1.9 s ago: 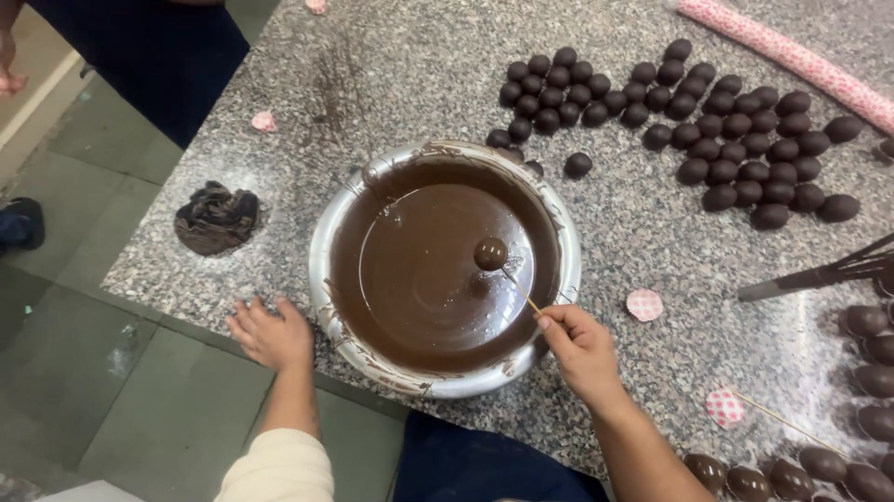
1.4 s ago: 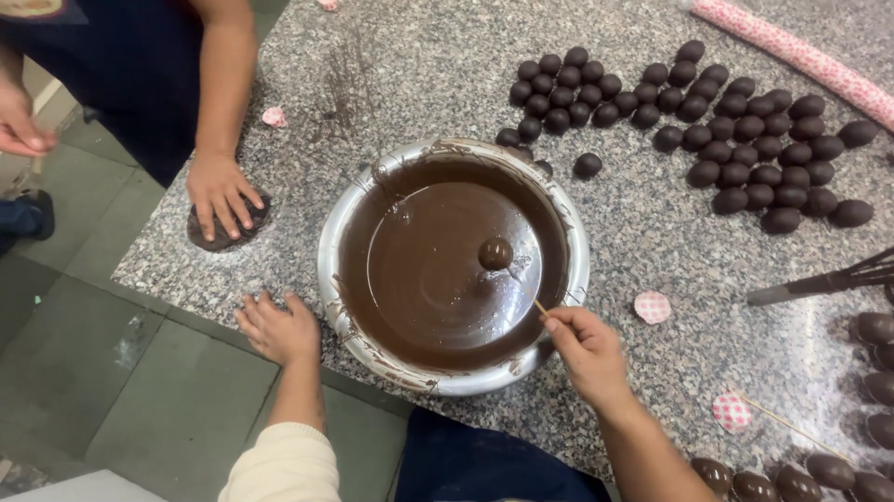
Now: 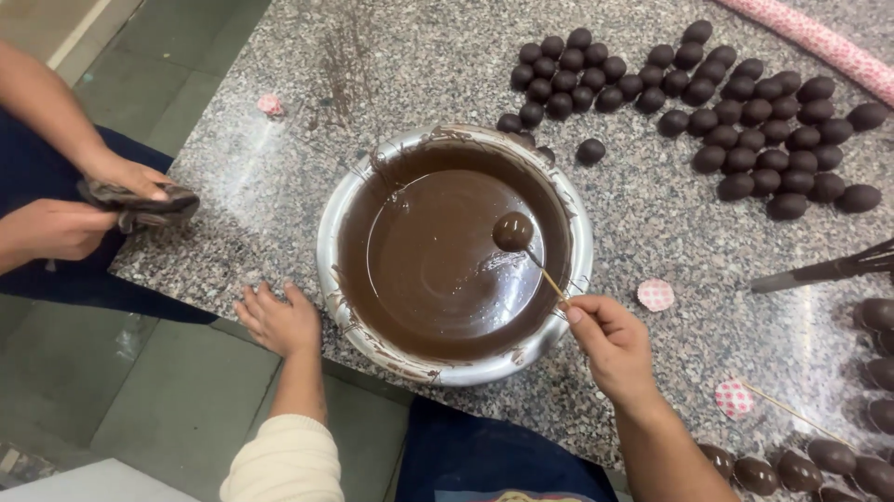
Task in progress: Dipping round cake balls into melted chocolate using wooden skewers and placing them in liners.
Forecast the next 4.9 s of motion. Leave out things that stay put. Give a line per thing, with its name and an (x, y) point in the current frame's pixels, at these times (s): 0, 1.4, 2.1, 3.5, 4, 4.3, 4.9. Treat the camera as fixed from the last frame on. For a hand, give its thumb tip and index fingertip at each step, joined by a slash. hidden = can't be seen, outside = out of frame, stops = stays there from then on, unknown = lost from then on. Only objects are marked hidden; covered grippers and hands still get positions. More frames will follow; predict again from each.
wooden skewer: (549, 278) (543, 292) (557, 294) (809, 400) (801, 417) (794, 423) (783, 442)
chocolate cake ball: (513, 231) (510, 246) (527, 251) (775, 343) (768, 357) (763, 364) (753, 382)
pink checked paper liner: (733, 397) (733, 397) (733, 397) (663, 394) (678, 413) (692, 400) (682, 440)
pink checked paper liner: hidden hidden hidden (641, 395) (656, 412) (663, 387) (670, 368)
left hand: (289, 285)/(265, 283) (297, 284)/(271, 282) (405, 385)/(394, 360) (648, 371)/(655, 375) (673, 400)/(667, 396) (683, 390)/(683, 369) (680, 430)/(673, 425)
right hand: (573, 313)/(565, 304) (568, 325)/(562, 323) (579, 323)/(569, 324) (842, 442)/(827, 439) (833, 461)/(820, 455) (828, 470)/(814, 463) (813, 490)/(799, 483)

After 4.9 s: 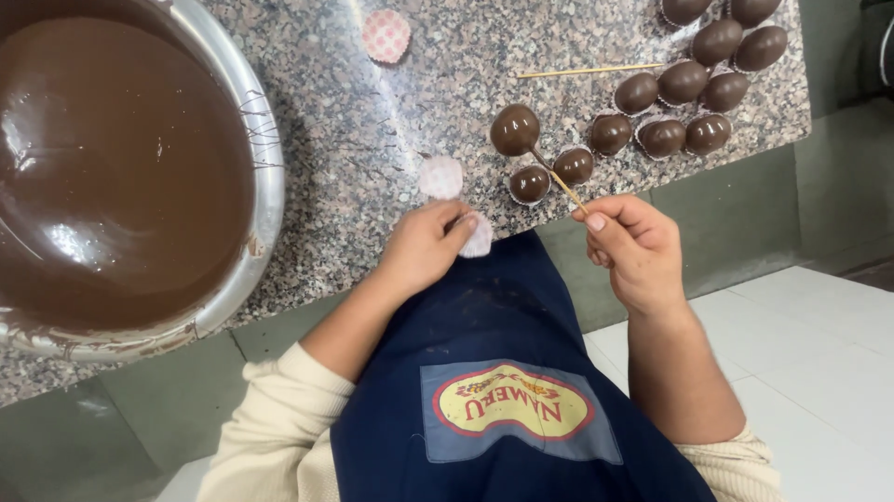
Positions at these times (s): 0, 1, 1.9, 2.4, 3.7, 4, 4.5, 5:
wooden skewer: (560, 183) (519, 246) (552, 244) (784, 206) (802, 171) stops
chocolate cake ball: (514, 130) (483, 206) (528, 196) (830, 133) outside outside outside outside
pink checked paper liner: (475, 236) (481, 215) (514, 204) (785, 147) (846, 107) (852, 106) (849, 112) (865, 100)
left hand: (472, 225)/(472, 217) (419, 219)/(418, 195) (407, 217)/(409, 198) (409, 245)/(416, 239) (785, 167)/(771, 141) (785, 171)/(769, 140) (791, 175)/(768, 140) (792, 174)/(758, 137)
right hand: (594, 220)/(583, 217) (540, 271)/(536, 268) (580, 277)/(574, 273) (793, 244)/(783, 243) (847, 210)/(825, 222) (848, 210)/(832, 220) (852, 207)/(847, 212) (854, 209)/(838, 218)

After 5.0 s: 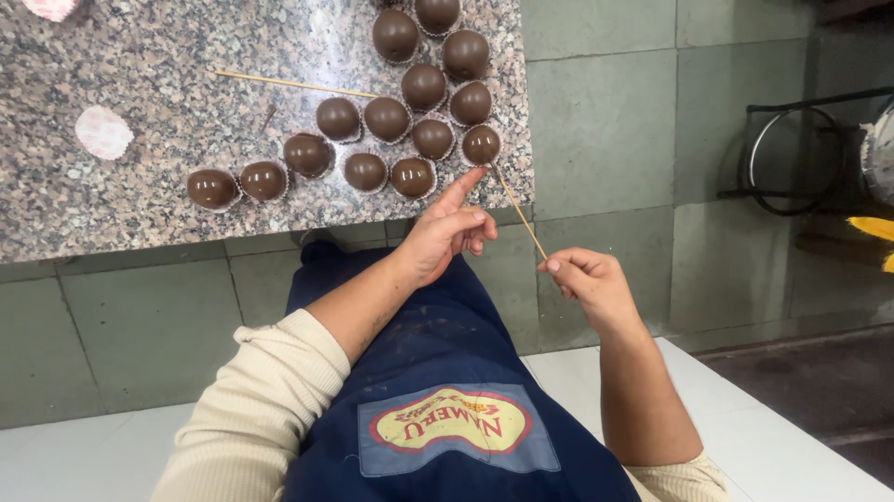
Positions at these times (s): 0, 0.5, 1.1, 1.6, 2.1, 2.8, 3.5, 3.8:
wooden skewer: (521, 215) (523, 211) (525, 213) (524, 215) (573, 222) (519, 214) outside outside
chocolate cake ball: (481, 144) (484, 143) (489, 143) (484, 146) (469, 186) (469, 186) hidden hidden
pink checked paper liner: (481, 151) (484, 150) (488, 150) (484, 152) (470, 193) (470, 193) hidden hidden
left hand: (478, 214)/(482, 173) (481, 215)/(480, 171) (483, 218)/(482, 172) (479, 219)/(479, 173) (478, 219)/(482, 174) (275, 294)/(289, 291) (39, 226)/(19, 212) (83, 228)/(57, 202)
right hand: (553, 262)/(544, 267) (552, 262)/(560, 265) (552, 262)/(557, 263) (552, 268)/(553, 269) (609, 285)/(612, 280) (607, 233)/(625, 223) outside outside

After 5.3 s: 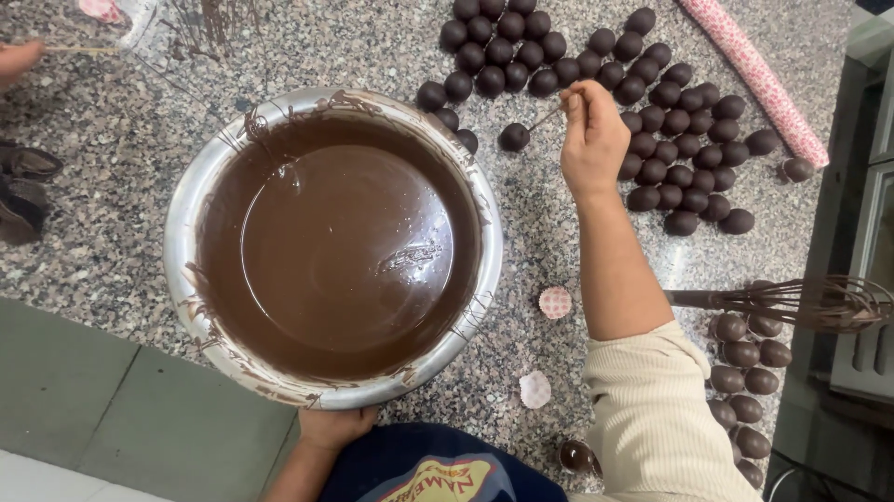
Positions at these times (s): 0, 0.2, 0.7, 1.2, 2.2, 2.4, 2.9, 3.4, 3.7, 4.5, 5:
wooden skewer: (546, 116) (548, 108) (546, 105) (359, 226) (372, 268) (372, 287) (394, 281) (435, 292) (443, 295) (435, 307) (444, 312)
chocolate cake ball: (514, 137) (515, 131) (514, 128) (355, 227) (366, 220) (357, 250) (381, 209) (431, 180) (443, 181) (436, 215) (448, 229)
left hand: (374, 392)/(368, 366) (375, 392)/(368, 366) (369, 394)/(363, 366) (356, 393)/(352, 368) (336, 416)/(341, 394) (241, 409)/(231, 394) (186, 317)/(165, 297) stops
right hand: (573, 93)/(574, 87) (575, 82)/(576, 76) (586, 71)/(584, 65) (377, 205)/(371, 196) (386, 281)/(397, 283) (389, 297)/(404, 294) (424, 304)/(422, 329) (446, 337)/(445, 327) (455, 341)/(459, 332) (446, 348)/(442, 347) (453, 357)/(451, 349)

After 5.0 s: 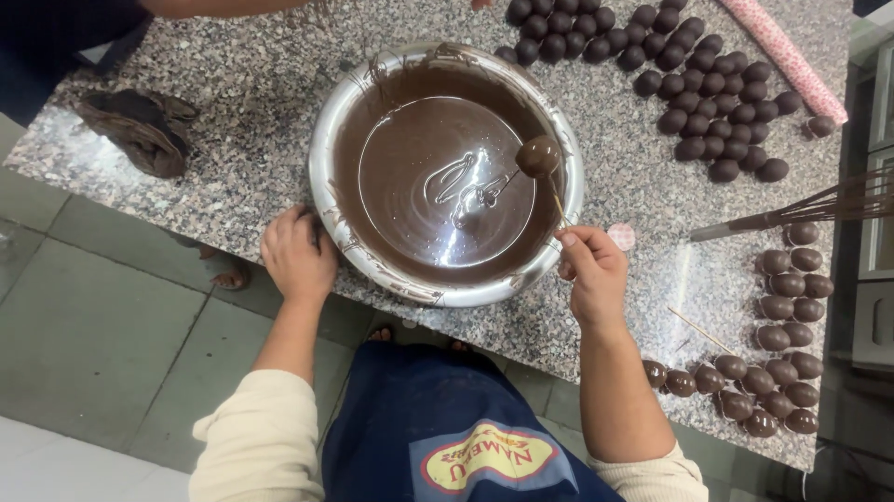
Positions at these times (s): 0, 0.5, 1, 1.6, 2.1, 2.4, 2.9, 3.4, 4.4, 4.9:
wooden skewer: (557, 202) (550, 211) (550, 216) (540, 224) (528, 226) (534, 235) (530, 226) (529, 230) (532, 230) (531, 239)
chocolate cake ball: (538, 156) (530, 169) (528, 177) (517, 183) (502, 182) (512, 185) (513, 184) (510, 189) (515, 188) (510, 195)
left hand: (322, 232)/(313, 217) (321, 230)/(313, 216) (321, 231)/(312, 216) (320, 230)/(311, 213) (317, 224)/(299, 217) (324, 232)/(303, 220) (320, 230)/(299, 219) (357, 227)/(343, 203) (315, 237)/(293, 224) (315, 231)/(290, 228)
right hand: (567, 237)/(562, 235) (567, 246)/(559, 245) (566, 250)/(560, 247) (554, 254)/(548, 251) (546, 253)/(536, 251) (538, 257)/(531, 254) (539, 255)/(531, 252) (539, 257)/(529, 255) (542, 260)/(532, 260) (541, 271)/(535, 268)

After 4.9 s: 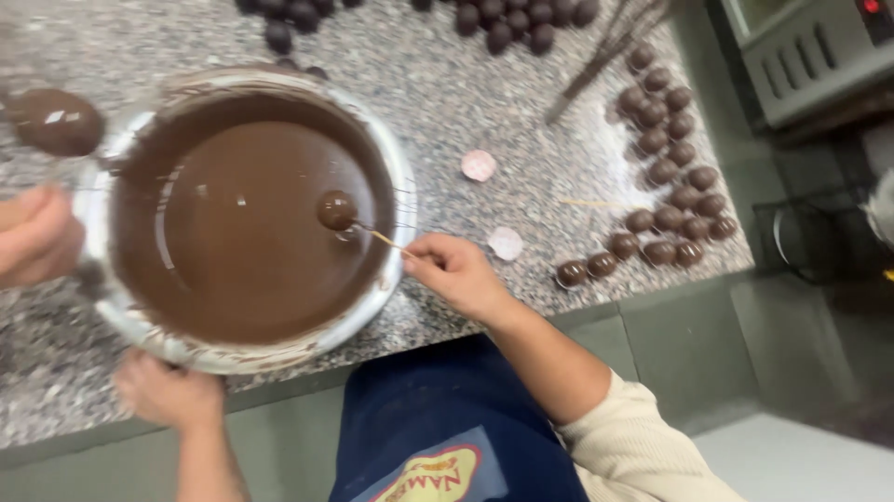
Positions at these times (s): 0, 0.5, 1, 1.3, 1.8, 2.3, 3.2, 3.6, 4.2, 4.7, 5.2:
wooden skewer: (383, 238) (383, 245) (387, 236) (394, 228) (393, 230) (392, 228) (378, 231) (385, 233) (386, 246) (399, 237) (411, 245)
chocolate cake ball: (335, 209) (326, 218) (334, 209) (345, 199) (344, 201) (349, 204) (329, 201) (347, 207) (347, 221) (352, 217) (367, 221)
left hand: (188, 340)/(163, 350) (195, 337)/(168, 333) (190, 349)/(165, 335) (184, 349)/(161, 339) (185, 348)/(163, 340) (188, 346)/(163, 338) (187, 355)/(160, 349) (185, 344)/(170, 345) (191, 352)/(157, 341) (427, 345)/(424, 330) (481, 323)/(482, 299)
right hand: (408, 263)/(404, 261) (408, 266)/(400, 261) (416, 259)/(409, 255) (427, 255)/(418, 249) (422, 252)/(416, 248) (424, 253)/(418, 251) (407, 255)/(400, 251) (412, 259)/(405, 258) (415, 272)/(406, 270) (427, 254)/(423, 253) (439, 264)/(434, 262)

